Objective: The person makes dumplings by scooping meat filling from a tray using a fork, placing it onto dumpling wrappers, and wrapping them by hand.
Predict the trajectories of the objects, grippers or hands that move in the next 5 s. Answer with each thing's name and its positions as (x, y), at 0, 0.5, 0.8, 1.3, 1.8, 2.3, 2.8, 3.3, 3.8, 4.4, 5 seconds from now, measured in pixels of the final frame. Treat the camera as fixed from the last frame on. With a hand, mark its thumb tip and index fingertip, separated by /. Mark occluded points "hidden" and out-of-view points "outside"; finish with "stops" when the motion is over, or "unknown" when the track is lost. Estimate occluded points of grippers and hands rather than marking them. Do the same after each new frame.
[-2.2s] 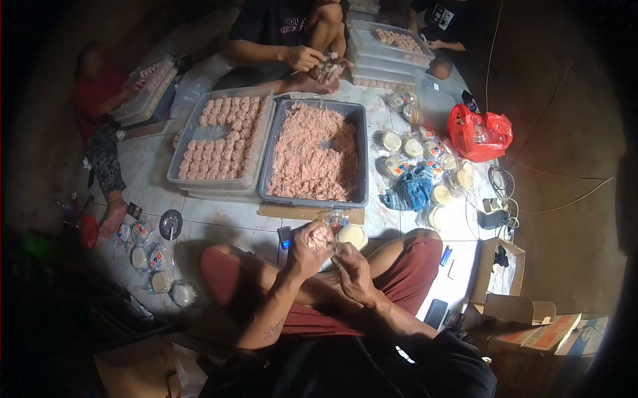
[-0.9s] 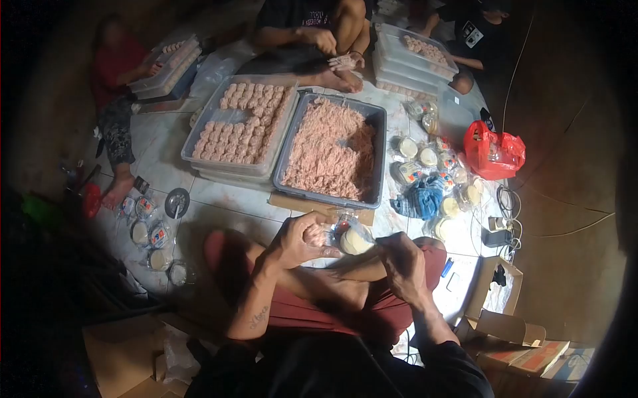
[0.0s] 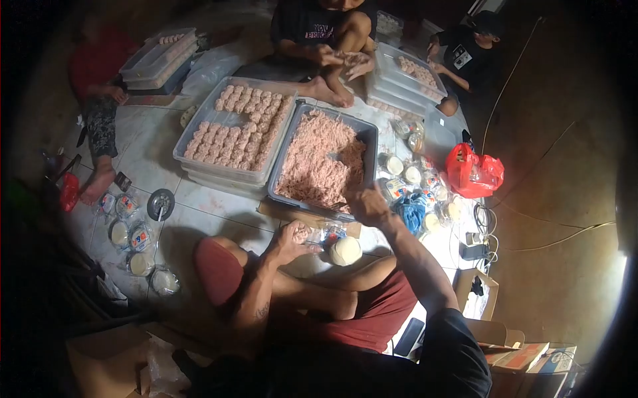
metal fork: (345, 206) (336, 233) (349, 236) (344, 242) (336, 250) (353, 247) (364, 213) (355, 210) stops
filled dumpling: (301, 235) (314, 236) (313, 237) (317, 244) (313, 242) (310, 245) (303, 229) (296, 229) (283, 233) stops
left hand: (318, 250)/(309, 234) (333, 245)/(321, 232) (334, 245)/(321, 238) (335, 254)/(328, 238) (330, 252)/(326, 236) (332, 255)/(324, 243) (321, 237)/(311, 221) (274, 203)/(274, 197) (237, 184)/(237, 189) (242, 188)/(240, 191) (198, 184)/(200, 183)
right hand: (352, 199)/(354, 195) (358, 241)/(357, 238) (369, 247)/(368, 246) (359, 256)/(359, 253) (358, 259)/(357, 256) (361, 260)/(364, 259) (368, 220)/(366, 218) (293, 226)/(290, 215) (305, 239)/(300, 224) (337, 243)/(339, 246) (278, 239)/(281, 230)

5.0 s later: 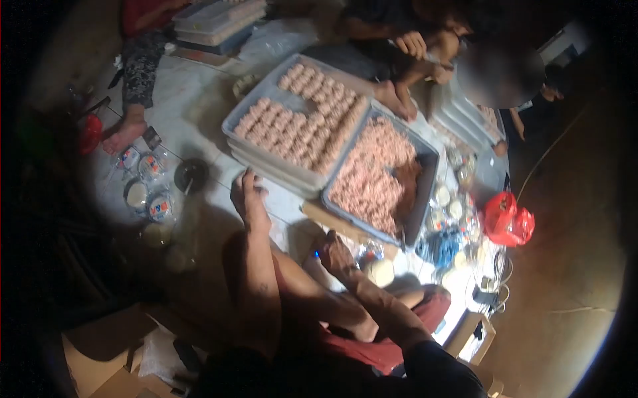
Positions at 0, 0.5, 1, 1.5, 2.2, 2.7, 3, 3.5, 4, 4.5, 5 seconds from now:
metal fork: (403, 239) (403, 239) (403, 239) (403, 239) (416, 227) (438, 255) (428, 259) (381, 211) (362, 199) (392, 200) (390, 211)
filled dumpling: (321, 244) (306, 90) (303, 112) (306, 109) hidden hidden hidden hidden hidden hidden hidden
round dumpling wrapper: hidden hidden hidden hidden (383, 272) (383, 275) (386, 269) (344, 245) (343, 237) (344, 239) (346, 245)
left hand: (248, 171)/(250, 169) (232, 173)/(234, 172) (232, 169)/(235, 170) (231, 170)/(239, 168) (372, 282)/(383, 266) (380, 270)/(381, 261) (383, 268)/(385, 258) (345, 221)/(340, 225) (335, 216)/(339, 221) (338, 215)/(332, 216) (345, 216)/(335, 213)
right hand: (319, 247)/(322, 238) (311, 98)/(306, 93) (305, 109)/(301, 110) (409, 188)/(412, 182) (421, 233)/(424, 224) (438, 272)/(438, 256) (427, 275)/(426, 268) (399, 216)/(402, 212) (370, 193)/(374, 192) (401, 201)/(407, 202) (400, 211)/(401, 212)

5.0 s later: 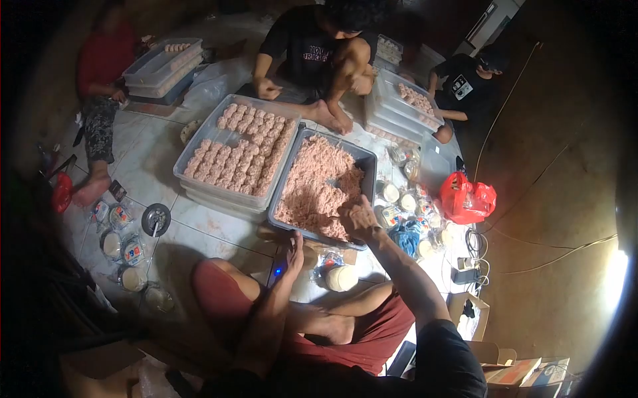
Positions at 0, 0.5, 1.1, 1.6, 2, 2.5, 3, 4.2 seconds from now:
metal fork: (336, 218) (368, 226) (360, 231) (361, 245) (336, 261) (330, 263) (343, 255) (358, 228)
round dumpling wrapper: (304, 259) (325, 268) (315, 277) (336, 243) (323, 254) (321, 255) (311, 256) (324, 242)
left hand: (296, 232)/(288, 232) (327, 256)/(331, 251) (297, 253)/(319, 257) (303, 216)/(339, 216) (302, 225)/(333, 221) (290, 230)/(327, 222) (288, 226)/(322, 228) (316, 215)/(339, 217)
right hand: (344, 215)/(346, 216) (380, 231)/(378, 227) (370, 237)/(367, 236) (374, 257)/(372, 251) (353, 276)/(350, 272) (349, 280)/(344, 274) (365, 273)/(363, 266) (371, 243)/(371, 241)

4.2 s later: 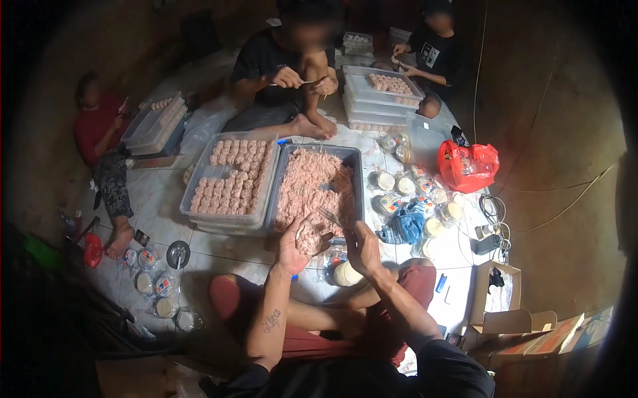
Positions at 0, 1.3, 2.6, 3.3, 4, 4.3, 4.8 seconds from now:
metal fork: (334, 220) (333, 238) (311, 259) (327, 269) (324, 269) (326, 257) (324, 258)
round dumpling wrapper: (309, 240) (282, 257) (293, 264) (294, 273) (292, 261) (294, 268) (310, 271)
left hand: (294, 217)/(318, 214) (264, 235)/(289, 242) (272, 247)/(291, 232) (270, 249)/(311, 253) (262, 248)/(293, 239) (273, 247)/(304, 246) (278, 247)/(319, 246)
right hand: (350, 231)/(350, 229) (337, 245)/(336, 241) (333, 264)/(329, 259) (347, 279)/(334, 272) (340, 279)/(334, 272) (350, 267)/(345, 259) (346, 272)/(340, 263)

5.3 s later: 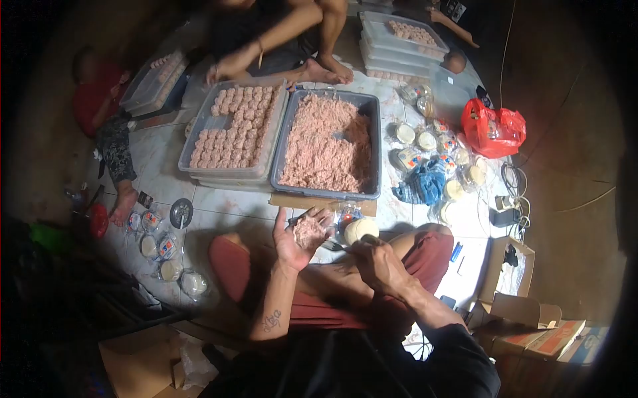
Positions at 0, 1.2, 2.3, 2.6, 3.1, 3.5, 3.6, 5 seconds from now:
metal fork: (337, 247) (345, 225) (332, 229) (331, 240) (321, 242) (350, 212) (349, 212) (328, 239)
round dumpling wrapper: (309, 234) (308, 230) (298, 233) (296, 235) (298, 232) (307, 242) (310, 244) (316, 239)
left hand: (280, 207)/(320, 208) (285, 211)/(311, 205) (261, 216)/(301, 194) (259, 217)/(297, 195) (263, 215)/(299, 196) (277, 213)/(319, 203) (279, 213)/(322, 204) (286, 210)/(328, 215)
right hand: (358, 257)/(345, 249) (363, 238)/(362, 233) (349, 248)/(350, 241) (346, 251)/(347, 247) (345, 253)/(345, 249) (360, 231)/(364, 229) (358, 229)/(361, 227) (360, 251)/(347, 239)

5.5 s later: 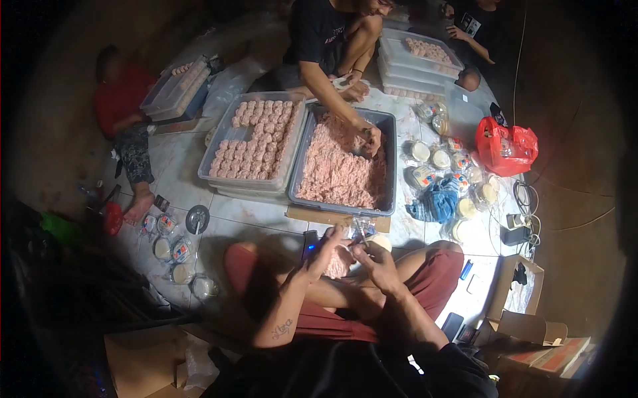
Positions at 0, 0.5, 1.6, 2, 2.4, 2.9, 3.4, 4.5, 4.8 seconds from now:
metal fork: (361, 232) (366, 234) (358, 249) (355, 250) (364, 249) (353, 258) (348, 254) (359, 251) (361, 252)
round dumpling wrapper: (337, 262) (340, 249) (321, 235) (328, 237) (328, 240) (335, 248) (332, 246) (329, 236) (325, 239)
left hand: (332, 228)/(344, 230) (349, 253)/(348, 247) (350, 246)/(334, 234) (357, 249)/(341, 230) (350, 250)/(338, 232) (358, 261)/(345, 239) (357, 262)/(343, 241) (355, 252)/(338, 230) (349, 256)/(341, 232)
right hand: (356, 253)/(357, 253) (373, 239)/(369, 241) (362, 263)/(354, 263) (370, 258)/(365, 254) (368, 263)/(359, 264) (361, 266)/(357, 260) (356, 269)/(349, 266) (376, 267)/(372, 260) (387, 272)/(382, 256)

